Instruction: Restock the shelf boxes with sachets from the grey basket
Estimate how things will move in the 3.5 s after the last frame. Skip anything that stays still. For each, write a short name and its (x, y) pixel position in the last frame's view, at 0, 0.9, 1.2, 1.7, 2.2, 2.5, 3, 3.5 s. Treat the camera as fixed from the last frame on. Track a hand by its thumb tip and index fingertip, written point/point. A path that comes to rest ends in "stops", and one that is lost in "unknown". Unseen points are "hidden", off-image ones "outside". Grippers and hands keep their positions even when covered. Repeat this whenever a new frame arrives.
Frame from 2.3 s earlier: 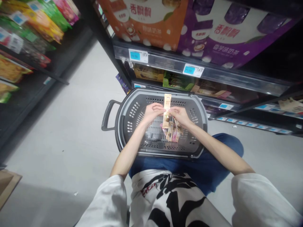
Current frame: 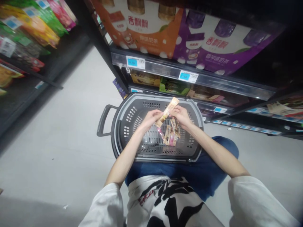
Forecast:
cream and gold stick sachet: (167, 112) (198, 97) (207, 95) hidden hidden hidden hidden hidden
left hand: (164, 114)/(163, 115) (162, 112)/(162, 111) (165, 114)/(163, 113) (165, 116)/(163, 114) (164, 116)/(163, 114) (162, 114)/(162, 112) (157, 110)/(159, 108) (159, 111)/(162, 111)
right hand: (167, 110)/(170, 111) (203, 101)/(201, 101) (212, 95)/(213, 95) (198, 97)/(202, 95) (195, 98)/(198, 94) (197, 94)/(200, 94) (161, 131)/(162, 127) (168, 139)/(168, 136)

